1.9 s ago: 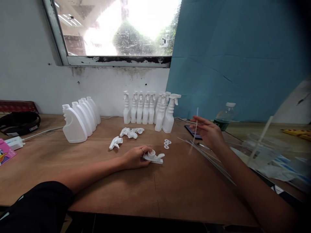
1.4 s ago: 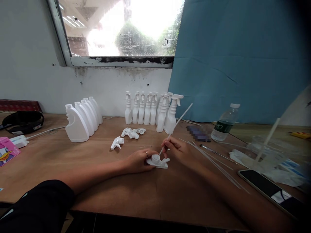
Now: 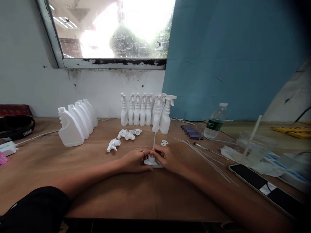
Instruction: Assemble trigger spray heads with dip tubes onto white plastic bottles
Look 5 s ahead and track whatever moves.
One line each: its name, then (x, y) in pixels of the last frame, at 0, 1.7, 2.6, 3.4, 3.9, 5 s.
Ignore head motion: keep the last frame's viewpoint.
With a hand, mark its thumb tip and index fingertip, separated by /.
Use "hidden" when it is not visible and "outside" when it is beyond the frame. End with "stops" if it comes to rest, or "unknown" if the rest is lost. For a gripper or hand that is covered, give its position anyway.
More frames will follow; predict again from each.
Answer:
white trigger spray head: (153, 161) (183, 128) (180, 132) (166, 140) stops
white plastic bottle: (70, 129) (74, 124) (122, 139) (134, 144) (135, 146) (135, 147)
thin translucent dip tube: (155, 134) (156, 125) (155, 134) hidden hidden hidden
left hand: (151, 167)/(153, 156) (90, 128)/(70, 119) (120, 146)/(120, 131) (134, 151)/(138, 137) (135, 153)/(138, 138) (137, 156)/(139, 139)
right hand: (151, 152)/(155, 158) (185, 126)/(184, 126) (182, 129)/(182, 128) (161, 145)/(163, 138) (160, 145)/(164, 140) (159, 147)/(164, 139)

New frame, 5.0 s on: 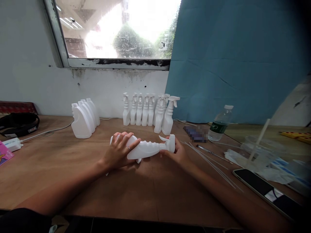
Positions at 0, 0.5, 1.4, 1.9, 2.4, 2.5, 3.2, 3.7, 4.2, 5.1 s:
white trigger spray head: (170, 143) (171, 143) (174, 148) (178, 149) (180, 149) (181, 151) (163, 86) (151, 100) (155, 101) (155, 100)
white trigger spray head: (154, 143) (154, 143) (154, 143) (154, 143) (154, 143) (154, 143) (154, 143) (154, 143) (154, 143) (154, 165)
white plastic bottle: (137, 148) (137, 149) (139, 151) (141, 152) (143, 154) (143, 154) (152, 119) (148, 120) (152, 120) (152, 120)
left hand: (138, 157)/(140, 140) (138, 157)/(140, 140) (139, 158)/(143, 142) (140, 162)/(142, 142) (142, 165)/(144, 143) (143, 167)/(144, 143) (144, 123)/(143, 117) (151, 125)/(145, 121) (156, 124)/(148, 120) (152, 165)/(153, 163)
right hand: (161, 149)/(166, 141) (161, 150)/(167, 141) (169, 140)/(169, 146) (166, 169)/(163, 134) (161, 159)/(161, 139) (161, 159)/(161, 140) (176, 133)/(174, 125) (168, 151)/(166, 152) (168, 151)/(167, 153) (165, 150)/(166, 151)

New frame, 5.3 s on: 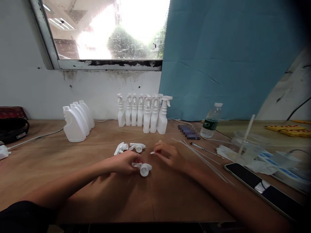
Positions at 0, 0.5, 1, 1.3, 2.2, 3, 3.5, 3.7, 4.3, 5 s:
white trigger spray head: (143, 168) (144, 163) (144, 158) (143, 159) (145, 160) (146, 161) (147, 163) stops
thin translucent dip tube: hidden hidden hidden hidden hidden (188, 145) (169, 128) (168, 129) (168, 132) (161, 131)
small white ring gasket: (153, 153) (145, 161) hidden hidden hidden hidden hidden hidden hidden hidden
left hand: (141, 172)/(144, 169) (141, 166)/(147, 165) (138, 160)/(144, 154) (141, 167)/(145, 157) (140, 166)/(145, 156) (141, 167)/(147, 156) (143, 170)/(150, 160) (142, 170)/(151, 158) (143, 170)/(151, 157) (143, 171)/(152, 160)
right hand: (156, 153)/(155, 155) (151, 165)/(145, 165) (149, 164)/(145, 159) (148, 165)/(145, 158) (171, 139)/(170, 140) (182, 126)/(178, 124) (153, 147)/(155, 152) (150, 151)/(153, 157) (148, 154)/(151, 159) (149, 153)/(154, 160)

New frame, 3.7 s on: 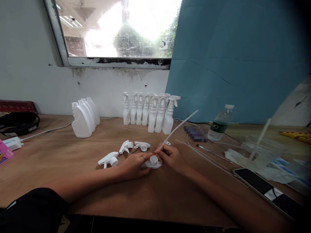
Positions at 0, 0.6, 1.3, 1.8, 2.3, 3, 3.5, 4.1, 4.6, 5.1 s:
white trigger spray head: (153, 162) (153, 162) (153, 164) (153, 165) (152, 158) (186, 126) (191, 127) (198, 129) (174, 136) (173, 139)
white plastic bottle: (81, 122) (81, 122) (81, 122) (81, 122) (81, 122) (82, 121) (102, 117) (121, 129) (135, 138) (137, 141)
thin translucent dip tube: (176, 129) (175, 132) (168, 130) (168, 129) (148, 133) (152, 132) (163, 114) (166, 124) (164, 138) hidden
left hand: (148, 168)/(156, 157) (148, 168)/(157, 157) (148, 170)/(157, 159) (148, 171)/(156, 163) (152, 164)/(151, 161) (92, 124)/(69, 115) (106, 131)/(95, 119) (113, 139)/(116, 126) (125, 148)/(130, 137) (126, 150)/(134, 140)
right hand: (157, 150)/(159, 156) (155, 153)/(157, 158) (155, 153)/(160, 159) (154, 154)/(159, 160) (162, 158)/(156, 145) (186, 130)/(182, 129) (190, 130)/(187, 127) (197, 130)/(194, 130) (171, 138)/(170, 135) (166, 145)/(166, 137)

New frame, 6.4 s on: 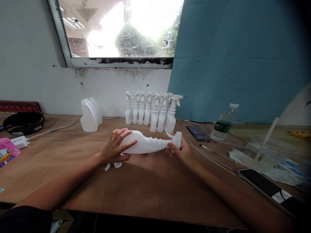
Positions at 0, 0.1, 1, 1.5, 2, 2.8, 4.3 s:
white trigger spray head: (176, 140) (174, 140) (177, 143) (181, 137) (192, 135) (143, 91) (148, 99)
white trigger spray head: (145, 146) (145, 146) (145, 146) (145, 146) (145, 146) (145, 146) (154, 157)
white plastic bottle: (140, 143) (139, 142) (141, 144) (143, 144) (151, 149) (141, 116) (146, 119)
small white ring gasket: (168, 144) (168, 144) (168, 144) (168, 144) (168, 144) (168, 144) (162, 150)
left hand: (128, 151)/(137, 141) (128, 150)/(137, 142) (128, 151)/(137, 143) (130, 155)/(138, 140) (138, 167)/(144, 144) (142, 120)/(136, 116) (152, 160)/(154, 155)
right hand: (167, 144)/(171, 137) (167, 144)/(170, 138) (167, 147)/(173, 139) (178, 152)/(171, 127) (178, 143)/(176, 131) (173, 145)/(168, 142) (163, 150)/(162, 151)

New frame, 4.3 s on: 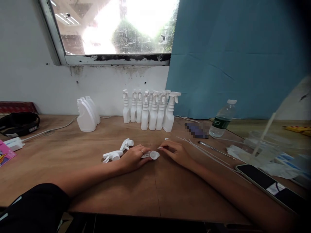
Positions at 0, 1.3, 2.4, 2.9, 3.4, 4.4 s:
thin translucent dip tube: hidden hidden (189, 115) (173, 125) (159, 130) (150, 134)
left hand: (151, 158)/(152, 153) (150, 162)/(153, 152) (152, 164)/(154, 156) (152, 164)/(155, 157) (151, 165)/(154, 157) (156, 164)/(148, 152)
right hand: (161, 148)/(160, 149) (170, 140)/(168, 138) (172, 133)/(170, 133) (156, 148)/(158, 151) (154, 149)/(157, 153) (161, 157)/(149, 152)

